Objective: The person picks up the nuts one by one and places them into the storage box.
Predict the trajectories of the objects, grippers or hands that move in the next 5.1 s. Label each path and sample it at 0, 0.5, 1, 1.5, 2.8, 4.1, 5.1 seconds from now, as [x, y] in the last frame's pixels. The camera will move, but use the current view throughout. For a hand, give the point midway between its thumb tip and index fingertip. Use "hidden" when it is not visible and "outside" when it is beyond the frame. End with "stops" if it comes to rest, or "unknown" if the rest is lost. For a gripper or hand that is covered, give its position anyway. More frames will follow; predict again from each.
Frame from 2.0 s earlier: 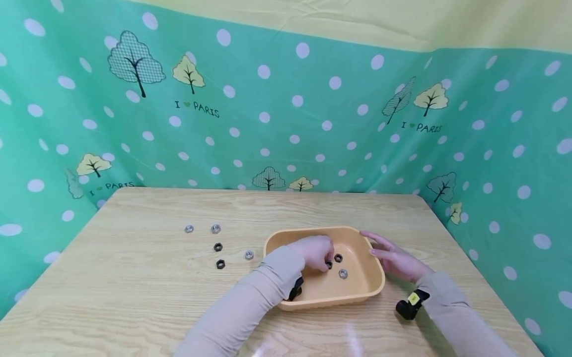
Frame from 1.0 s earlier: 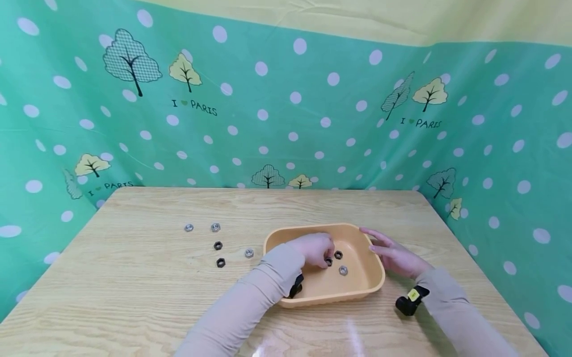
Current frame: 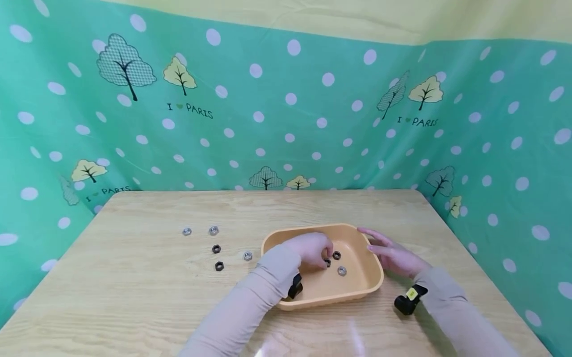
left hand: [325, 266] [324, 264] [332, 259] [332, 257] [283, 253] [206, 244] [173, 233]

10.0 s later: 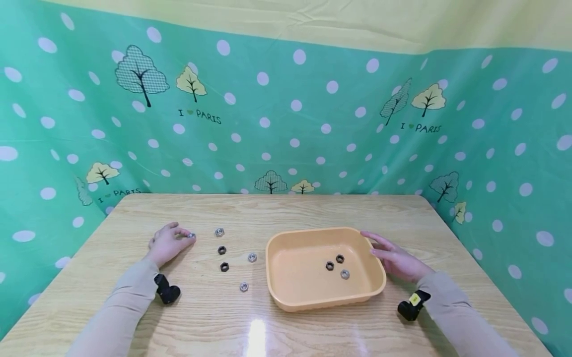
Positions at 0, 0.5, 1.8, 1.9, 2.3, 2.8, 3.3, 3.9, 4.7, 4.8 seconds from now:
silver hex nut: [191, 235] [196, 229] [222, 225] [223, 225] [229, 224] [240, 225] [250, 227] [266, 223] [292, 215] [296, 215]
left hand: [186, 240] [192, 233] [216, 229] [218, 229] [225, 229] [236, 230] [247, 232] [263, 227] [289, 220] [294, 220]

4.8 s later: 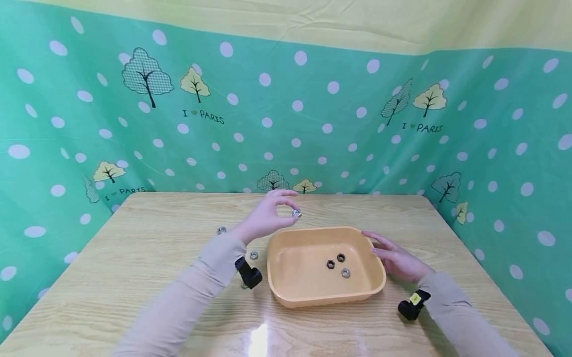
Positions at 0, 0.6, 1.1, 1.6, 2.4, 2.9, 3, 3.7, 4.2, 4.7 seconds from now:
silver hex nut: [297, 213] [313, 214] [321, 217] [327, 221] [335, 228] [344, 241] [345, 245] [339, 259] [334, 269] [331, 274]
left hand: [295, 218] [312, 219] [321, 221] [326, 225] [334, 232] [342, 246] [344, 249] [338, 266] [331, 275] [328, 281]

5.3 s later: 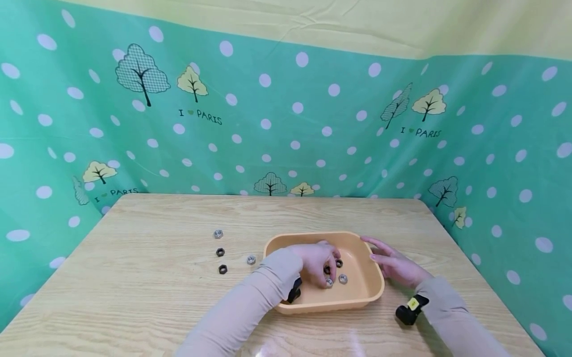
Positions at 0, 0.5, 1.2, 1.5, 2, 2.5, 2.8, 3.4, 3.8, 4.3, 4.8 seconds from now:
left hand: [325, 288] [325, 288] [336, 274] [341, 265] [342, 252] [337, 250] [332, 254] [313, 248] [296, 246] [264, 244] [240, 251]

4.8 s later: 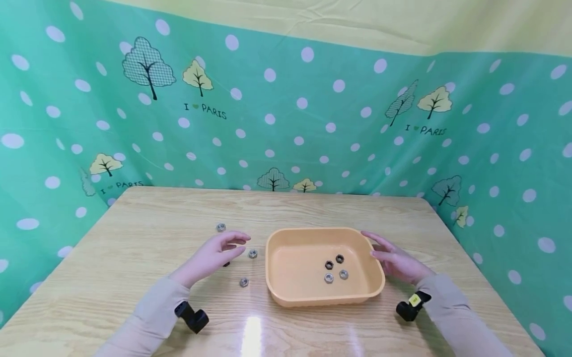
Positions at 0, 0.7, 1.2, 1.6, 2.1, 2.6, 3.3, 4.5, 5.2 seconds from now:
left hand: [243, 244] [226, 253] [222, 255] [220, 258] [220, 263] stops

